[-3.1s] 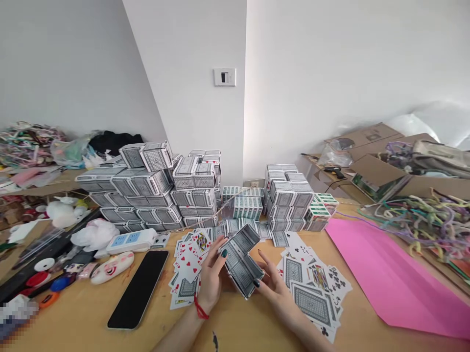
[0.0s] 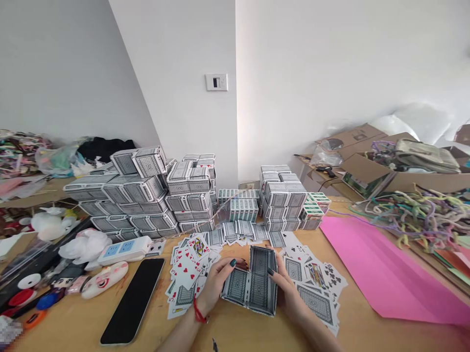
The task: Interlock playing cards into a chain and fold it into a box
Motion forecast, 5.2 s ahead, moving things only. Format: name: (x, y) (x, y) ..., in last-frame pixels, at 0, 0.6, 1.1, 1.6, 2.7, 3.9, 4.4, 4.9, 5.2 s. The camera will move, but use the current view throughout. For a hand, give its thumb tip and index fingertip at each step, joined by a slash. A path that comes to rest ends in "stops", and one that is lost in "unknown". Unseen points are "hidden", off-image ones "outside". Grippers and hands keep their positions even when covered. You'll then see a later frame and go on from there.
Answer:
L-shaped playing card box: (252, 284) (249, 295) (248, 297) (247, 270) (250, 275) (249, 277) (249, 278) (251, 277) (252, 282)
left hand: (235, 264)/(243, 260) (236, 274)/(246, 257) (239, 275)/(249, 259) (222, 255)/(227, 240) (154, 282)/(143, 271) unknown

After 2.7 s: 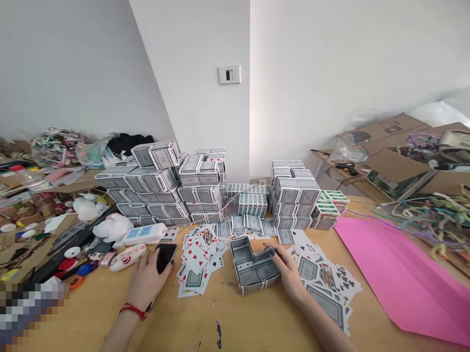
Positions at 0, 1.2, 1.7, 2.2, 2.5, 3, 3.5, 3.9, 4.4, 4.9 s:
right hand: (272, 253)/(266, 244) (271, 254)/(265, 245) (271, 254)/(265, 245) (276, 247)/(268, 242) (266, 232)/(262, 223) (257, 230)/(252, 223) (265, 228)/(267, 233) (268, 229)/(267, 227) (270, 228)/(271, 232) (265, 232)/(266, 225)

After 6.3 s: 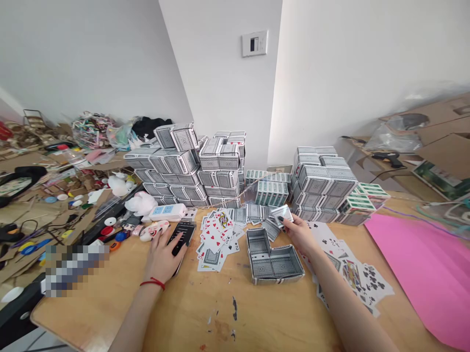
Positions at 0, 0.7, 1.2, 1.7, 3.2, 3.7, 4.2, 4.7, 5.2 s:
left hand: (183, 246)/(181, 234) (178, 259)/(179, 245) (185, 259)/(186, 245) (244, 223)/(251, 213) (277, 221)/(284, 211) (233, 226)/(231, 219) (226, 241)/(218, 228) (220, 233)/(218, 236) (224, 209)/(227, 210)

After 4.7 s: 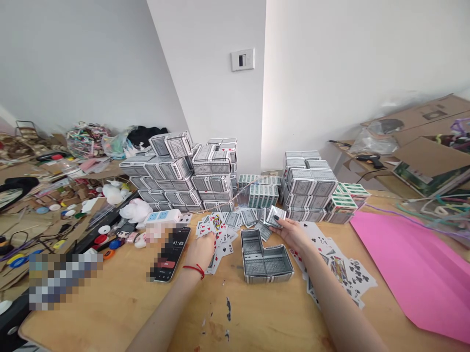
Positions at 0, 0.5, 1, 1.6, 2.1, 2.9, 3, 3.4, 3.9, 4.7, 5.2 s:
gray-backed playing card: hidden (231, 211) (254, 206) (254, 210) (255, 212) (257, 216) (258, 217) (258, 217) (258, 220) stops
left hand: (214, 237)/(213, 240) (217, 212)/(220, 213) (248, 207)/(247, 203) (247, 211)/(245, 206) (248, 212)/(247, 206) (251, 216)/(253, 210) (251, 216)/(254, 210) (252, 217)/(254, 211) (253, 218)/(255, 211) (253, 218)/(259, 213) (254, 219)/(259, 214)
right hand: (278, 220)/(274, 218) (278, 219)/(274, 217) (276, 220)/(273, 216) (276, 219)/(273, 217) (275, 219)/(272, 217) (275, 219)/(272, 216) (275, 219)/(272, 216) (276, 218)/(273, 217) (275, 219)/(271, 219) (272, 221)/(270, 226) (270, 223)/(270, 229)

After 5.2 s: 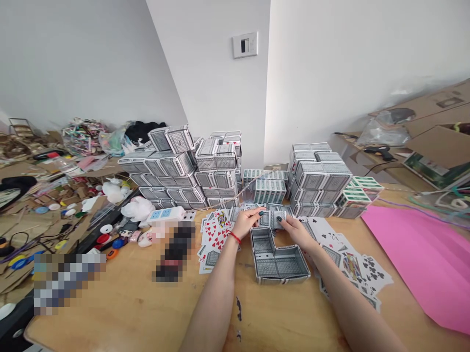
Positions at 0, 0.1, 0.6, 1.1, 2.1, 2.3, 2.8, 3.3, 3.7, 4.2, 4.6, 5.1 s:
gray-backed playing card: (265, 219) (265, 219) (264, 218) (263, 219) (265, 216) (265, 216) (265, 217) (266, 218) (267, 218) (268, 219) (264, 218) (263, 208)
left hand: (262, 215)/(266, 210) (262, 215)/(266, 211) (267, 217)/(262, 218) (265, 218)/(266, 214) (262, 216)/(264, 215) (261, 216)/(264, 215) (262, 219)/(264, 215) (262, 218)/(263, 214) (266, 219)/(268, 214) (270, 222)/(273, 217) (265, 214)/(264, 217) (263, 212)/(263, 212)
right hand: (279, 219)/(278, 226) (278, 219)/(279, 227) (277, 218)/(278, 226) (278, 219)/(277, 226) (279, 220)/(276, 218) (279, 220)/(276, 218) (279, 220)/(276, 219) (276, 223)/(277, 226) (276, 220)/(276, 223) (279, 216)/(282, 224) (274, 222)/(277, 225) (283, 214)/(281, 216)

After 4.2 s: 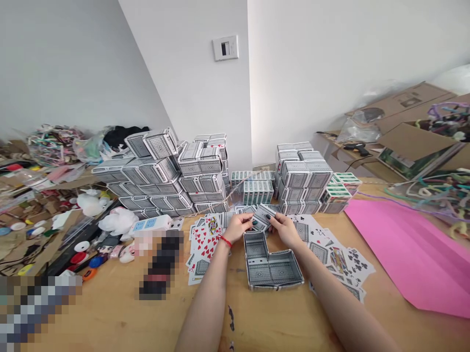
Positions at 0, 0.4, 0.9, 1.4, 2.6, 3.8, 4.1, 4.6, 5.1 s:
gray-backed playing card: (258, 221) (254, 220) (252, 211) (252, 207) (251, 207) (253, 211) stops
left hand: (259, 224)/(262, 218) (254, 216)/(253, 219) (252, 215)/(253, 214) (248, 211)/(247, 210) (246, 212)/(243, 212) (249, 215)/(249, 218) stops
right hand: (268, 217)/(271, 225) (264, 223)/(267, 227) (272, 215)/(270, 217) (276, 213)/(277, 206) (274, 214)/(280, 205) (275, 214)/(280, 206) (274, 214)/(278, 207) (272, 216)/(277, 209) (269, 219)/(274, 210)

